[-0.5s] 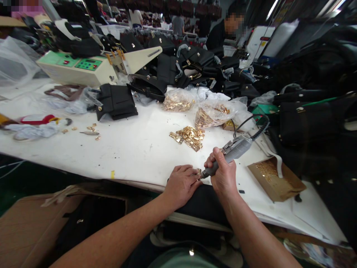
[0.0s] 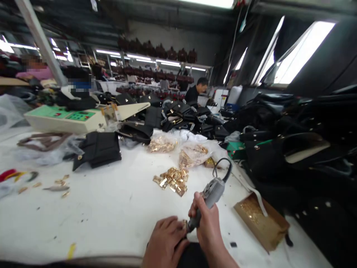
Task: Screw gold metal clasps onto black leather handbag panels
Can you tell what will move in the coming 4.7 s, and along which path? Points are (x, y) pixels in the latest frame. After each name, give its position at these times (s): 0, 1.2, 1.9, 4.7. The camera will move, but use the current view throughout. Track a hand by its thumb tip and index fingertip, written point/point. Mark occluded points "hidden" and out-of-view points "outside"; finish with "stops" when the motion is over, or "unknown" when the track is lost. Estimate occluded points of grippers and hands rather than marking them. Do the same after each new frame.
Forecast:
grey electric screwdriver: (208, 199) (204, 201) (195, 198) (178, 240)
black leather handbag: (192, 257) outside outside outside
left hand: (185, 240)/(191, 231) (186, 238)/(188, 213) (186, 239)/(189, 221) (128, 235)/(129, 254)
right hand: (197, 194)/(197, 207) (187, 202)/(191, 213) (181, 206)/(186, 217) unknown

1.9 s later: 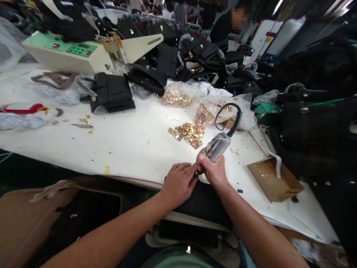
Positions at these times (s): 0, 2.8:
grey electric screwdriver: (214, 150) (193, 180)
black leather handbag: (202, 204) (188, 215)
left hand: (196, 179)/(200, 168) (146, 169)/(148, 181)
right hand: (198, 155)/(200, 164) outside

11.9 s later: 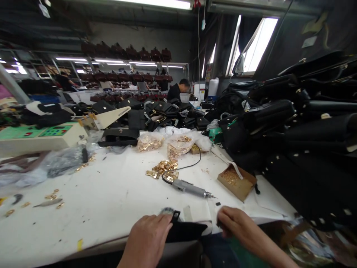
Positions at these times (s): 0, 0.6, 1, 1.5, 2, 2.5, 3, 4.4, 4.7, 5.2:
black leather handbag: (183, 234) (179, 225) (173, 226) (177, 220) (178, 223) (177, 224) (179, 231) (178, 223) stops
gold metal clasp: hidden hidden hidden hidden (165, 163) (166, 180) (177, 194) (175, 197) stops
left hand: (166, 222)/(172, 222) (169, 209)/(167, 217) (172, 227)/(173, 232) (166, 210)/(163, 218) (166, 210)/(165, 217) (167, 211)/(168, 212) (171, 212)/(173, 215) (171, 202)/(175, 200) stops
right hand: (217, 213)/(223, 230) (176, 172)/(176, 172) (165, 169)/(167, 168) (167, 166)/(167, 166) (167, 166)/(166, 167) (172, 183)/(168, 180) (179, 195)/(177, 195) (177, 199)/(174, 200) stops

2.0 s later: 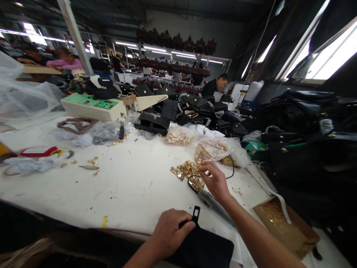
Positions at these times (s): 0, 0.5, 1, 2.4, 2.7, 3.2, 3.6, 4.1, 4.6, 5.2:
black leather handbag: (205, 249) (207, 253) (211, 267) (212, 256) (211, 258) (210, 258) (210, 260) stops
gold metal clasp: (199, 167) (209, 196) (218, 219) (212, 220) (211, 221) (210, 221) stops
left hand: (192, 223)/(189, 231) (196, 228)/(196, 229) (204, 236)/(204, 239) (205, 222)/(208, 220) (204, 222)/(210, 221) (205, 221)/(209, 218) (206, 225)/(211, 223) (206, 225)/(209, 223) (207, 226)/(208, 225) (207, 224)/(207, 225)
right hand: (200, 172)/(199, 173) (214, 202)/(214, 199) (223, 224)/(217, 220) (216, 224)/(209, 221) (213, 227)/(209, 226) (213, 224)/(207, 222) (214, 226)/(207, 228) (214, 226)/(207, 230) (214, 227)/(207, 230) (216, 228)/(206, 225)

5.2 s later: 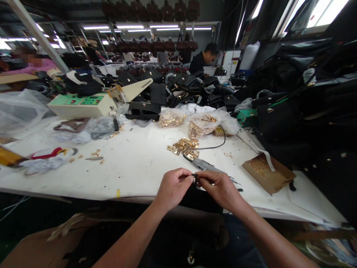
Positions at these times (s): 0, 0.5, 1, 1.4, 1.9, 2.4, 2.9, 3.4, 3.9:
black leather handbag: (196, 201) (195, 203) (195, 202) (195, 203) (193, 193) (197, 202) (196, 200) stops
right hand: (202, 180)/(194, 180) (198, 185)/(197, 192) (200, 183)/(201, 192) (200, 183)/(199, 189) (199, 183)/(198, 188) (201, 183)/(199, 188) (200, 180)/(200, 187) (199, 179)/(197, 184) (206, 178)/(198, 179)

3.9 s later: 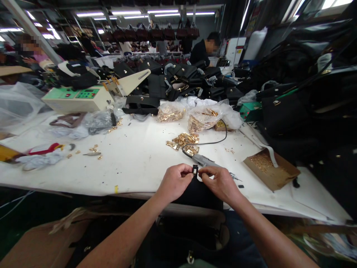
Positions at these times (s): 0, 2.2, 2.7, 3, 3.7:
black leather handbag: (195, 196) (213, 256) outside (211, 231) (207, 219)
gold metal clasp: (195, 171) (206, 243) (214, 219) (206, 190) (202, 183)
left hand: (192, 175)/(196, 174) (210, 248)/(207, 231) (222, 235)/(210, 239) (207, 203)/(204, 198) (200, 200)/(204, 192)
right hand: (205, 175)/(198, 176) (208, 246)/(214, 252) (213, 210)/(216, 214) (204, 184)/(208, 191) (203, 179)/(203, 183)

